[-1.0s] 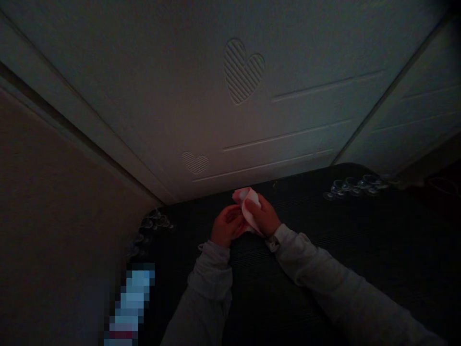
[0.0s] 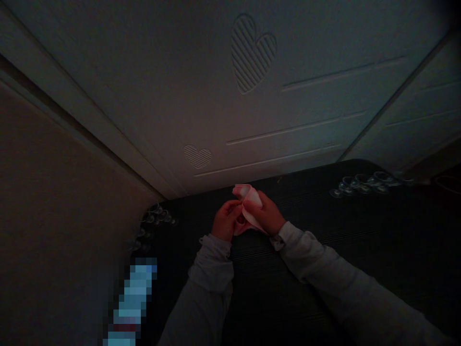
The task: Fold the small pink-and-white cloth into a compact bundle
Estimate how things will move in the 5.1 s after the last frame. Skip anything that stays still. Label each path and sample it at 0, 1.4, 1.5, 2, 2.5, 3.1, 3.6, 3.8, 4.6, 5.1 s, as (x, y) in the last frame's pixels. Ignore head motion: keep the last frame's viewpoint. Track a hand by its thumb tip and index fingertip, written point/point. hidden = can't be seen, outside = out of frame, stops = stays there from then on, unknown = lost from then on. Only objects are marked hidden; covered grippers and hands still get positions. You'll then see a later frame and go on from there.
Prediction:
left hand: (241, 206)/(241, 204) (235, 201)/(234, 201) (235, 202)/(234, 201) (230, 200)/(232, 202) (233, 201)/(234, 204) (230, 199)/(233, 203) (229, 199)/(231, 203) (227, 199)/(230, 201) (228, 198)/(234, 200) (228, 199)/(232, 206)
right hand: (247, 201)/(243, 192) (245, 206)/(236, 197) (244, 207)/(236, 197) (241, 213)/(238, 210) (245, 207)/(243, 204) (241, 212)/(240, 205) (257, 197)/(250, 188) (250, 203)/(245, 193) (249, 214)/(247, 209) (248, 209)/(242, 203)

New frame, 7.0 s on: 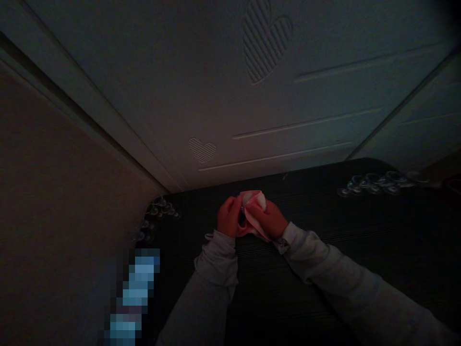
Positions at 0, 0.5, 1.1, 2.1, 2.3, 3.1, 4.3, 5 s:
right hand: (248, 207)/(244, 206) (250, 204)/(245, 196) (251, 203)/(246, 204) (251, 202)/(244, 192) (251, 202)/(245, 192) (254, 198)/(248, 187) (253, 201)/(247, 196) (253, 201)/(246, 200)

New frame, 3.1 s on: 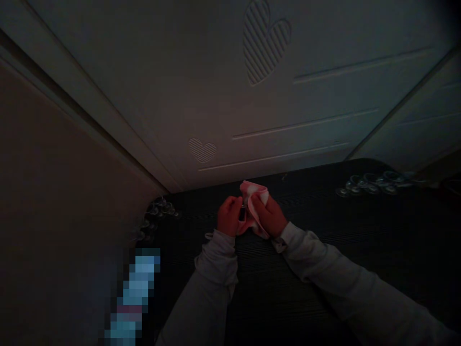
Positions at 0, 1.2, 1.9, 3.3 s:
right hand: (254, 197)/(247, 186) (253, 201)/(246, 196) (252, 201)/(246, 200) (252, 201)/(248, 203)

